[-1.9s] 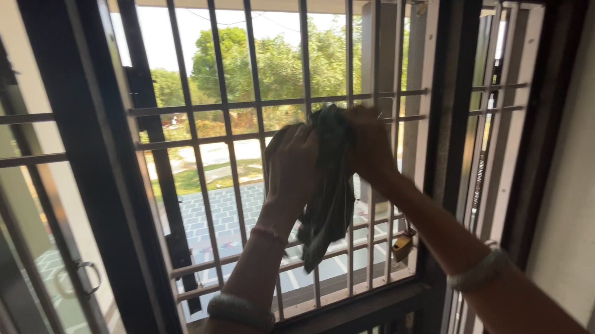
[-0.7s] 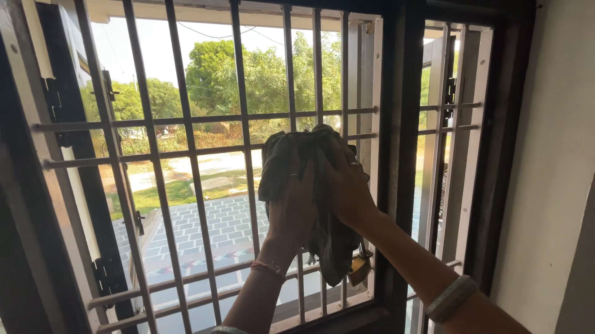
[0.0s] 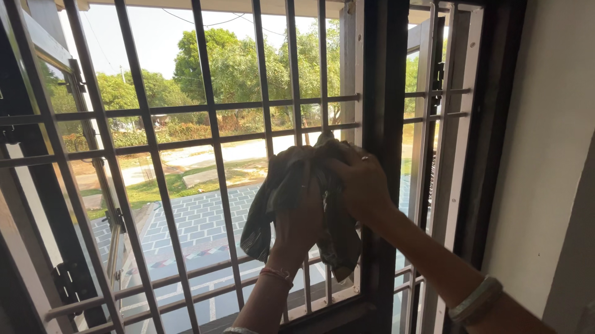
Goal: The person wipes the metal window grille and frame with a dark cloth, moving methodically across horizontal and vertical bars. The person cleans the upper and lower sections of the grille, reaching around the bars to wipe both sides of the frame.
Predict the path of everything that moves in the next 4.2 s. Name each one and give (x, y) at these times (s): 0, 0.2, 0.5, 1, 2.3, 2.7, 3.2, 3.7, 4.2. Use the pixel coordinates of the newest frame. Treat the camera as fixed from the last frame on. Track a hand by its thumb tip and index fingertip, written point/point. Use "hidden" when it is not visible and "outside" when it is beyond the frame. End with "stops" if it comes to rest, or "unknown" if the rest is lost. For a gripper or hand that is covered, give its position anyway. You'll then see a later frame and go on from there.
dark green cloth: (314, 190) (341, 163) (328, 181) (324, 188) (347, 242) (320, 251) (303, 219) (300, 241) (277, 244)
left hand: (316, 186)/(315, 166) (327, 141)/(321, 106) (324, 167)/(320, 141) (312, 186)/(306, 157) (322, 242)/(325, 210) (308, 271)/(317, 243) (287, 212)/(288, 202) (273, 233)/(275, 215) (266, 264)/(271, 249)
right hand: (336, 175)/(326, 158) (354, 111)/(355, 88) (344, 138)/(348, 117) (354, 150)/(345, 157) (346, 220)/(353, 195) (324, 234)/(323, 209) (290, 184)/(302, 159) (299, 201)/(308, 179) (278, 239)/(285, 224)

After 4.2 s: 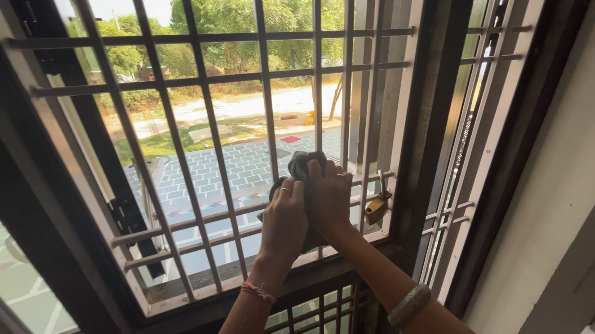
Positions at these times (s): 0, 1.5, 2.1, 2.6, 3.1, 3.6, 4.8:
dark green cloth: (304, 184) (215, 203) (177, 164) (204, 221) (180, 216) (169, 261) (190, 297)
left hand: (294, 201)/(300, 187) (201, 194)/(180, 173) (160, 171)/(136, 142) (186, 214)/(181, 189) (149, 214)/(136, 203) (125, 250)/(128, 217) (171, 294)/(165, 264)
right hand: (305, 179)/(311, 165) (215, 183)/(234, 165) (187, 140)/(205, 117) (215, 217)/(228, 192) (174, 216)/(152, 175) (207, 266)/(180, 237) (228, 288)/(205, 270)

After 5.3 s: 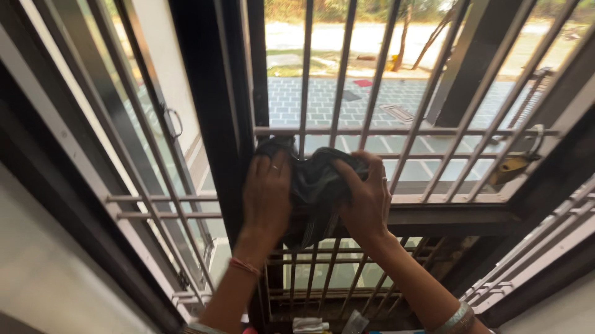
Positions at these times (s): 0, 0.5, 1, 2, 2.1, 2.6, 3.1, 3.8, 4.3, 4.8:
dark green cloth: (314, 186) (300, 183) (301, 177) (298, 175) (297, 178) (316, 191) (327, 165) (344, 177) (346, 192) (350, 196)
left hand: (277, 187)/(284, 153) (296, 187)/(289, 163) (286, 168)/(282, 146) (280, 173)/(283, 157) (283, 172)/(284, 150) (299, 202)/(304, 172) (321, 186)/(313, 147) (345, 183)/(335, 140) (321, 186)/(326, 150) (323, 179)/(329, 146)
right hand: (334, 191)/(336, 163) (307, 176)/(312, 159) (314, 180)/(309, 157) (308, 190)/(303, 148) (302, 184)/(302, 161) (330, 189)/(340, 168) (330, 181)/(333, 159) (363, 189)/(362, 162) (365, 197)/(362, 181) (375, 186)/(375, 160)

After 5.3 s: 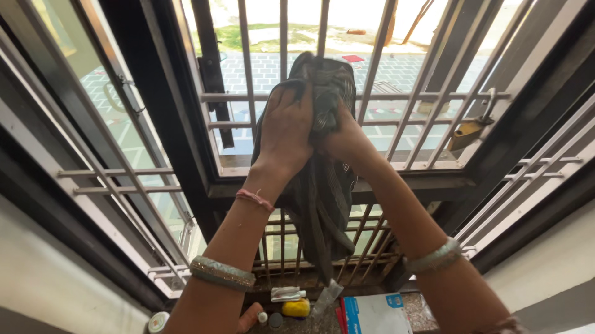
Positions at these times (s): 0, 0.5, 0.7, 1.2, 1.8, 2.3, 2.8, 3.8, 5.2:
dark green cloth: (324, 148) (322, 189) (359, 152) (366, 96) (350, 162) (349, 161) (386, 123) (386, 175) (413, 164)
left hand: (302, 135)/(307, 83) (313, 171)/(318, 133) (361, 183)/(338, 153) (359, 66)/(359, 50) (339, 166)/(340, 133) (344, 151)/(341, 117) (397, 118)/(399, 86) (385, 168)/(392, 139) (421, 175)/(422, 155)
right hand: (317, 136)/(329, 93) (341, 155)/(337, 159) (394, 102)/(390, 96) (369, 35)/outside (375, 150)/(372, 130) (376, 154)/(372, 125) (418, 86)/(439, 66) (417, 164)/(424, 139) (437, 137)/(454, 128)

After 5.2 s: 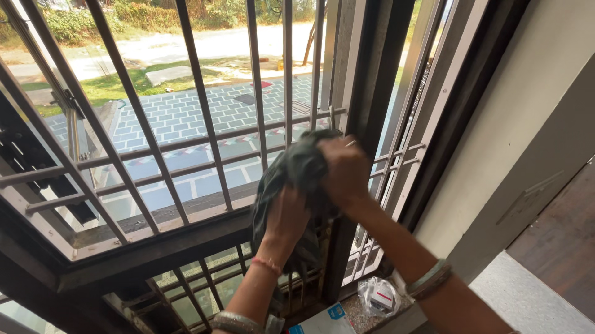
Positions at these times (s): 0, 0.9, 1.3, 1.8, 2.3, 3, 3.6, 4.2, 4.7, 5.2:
dark green cloth: (299, 186) (303, 202) (296, 203) (299, 200) (303, 202) (308, 202) (248, 197) (250, 191) (252, 218) (222, 225)
left hand: (311, 194)/(306, 174) (308, 217)/(306, 212) (288, 206)/(289, 187) (290, 178)/(277, 166) (285, 166)/(283, 175) (294, 200)/(283, 180) (238, 185)/(234, 172) (231, 191)/(204, 172) (246, 212)/(224, 193) (223, 200)/(222, 199)
right hand: (311, 156)/(323, 145) (321, 199)/(317, 169) (302, 192)/(298, 178) (321, 184)/(320, 177) (325, 159)/(331, 154) (317, 202)/(316, 199) (254, 169)/(266, 160) (291, 153)/(273, 153) (276, 198)/(282, 188) (218, 196)/(224, 187)

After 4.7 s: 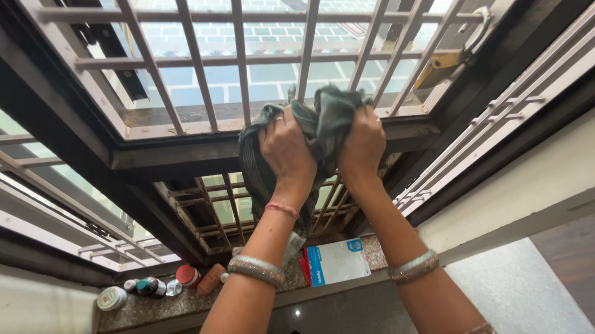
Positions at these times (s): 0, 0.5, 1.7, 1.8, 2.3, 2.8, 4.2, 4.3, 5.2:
dark green cloth: (311, 139) (287, 138) (249, 143) (246, 146) (220, 143) (205, 142) (146, 172) (148, 186) (147, 186)
left hand: (305, 131)/(288, 104) (290, 110)/(289, 108) (236, 113)/(220, 85) (233, 118)/(223, 93) (218, 113)/(195, 86) (203, 120)/(179, 87) (113, 174)/(100, 157) (123, 181)/(115, 164) (115, 199)/(107, 175)
right hand: (344, 123)/(354, 114) (294, 101)/(301, 93) (254, 95)/(261, 85) (245, 106)/(252, 94) (224, 92)/(222, 72) (208, 88)/(202, 65) (148, 146)/(136, 103) (148, 168)/(147, 136) (147, 189)/(138, 159)

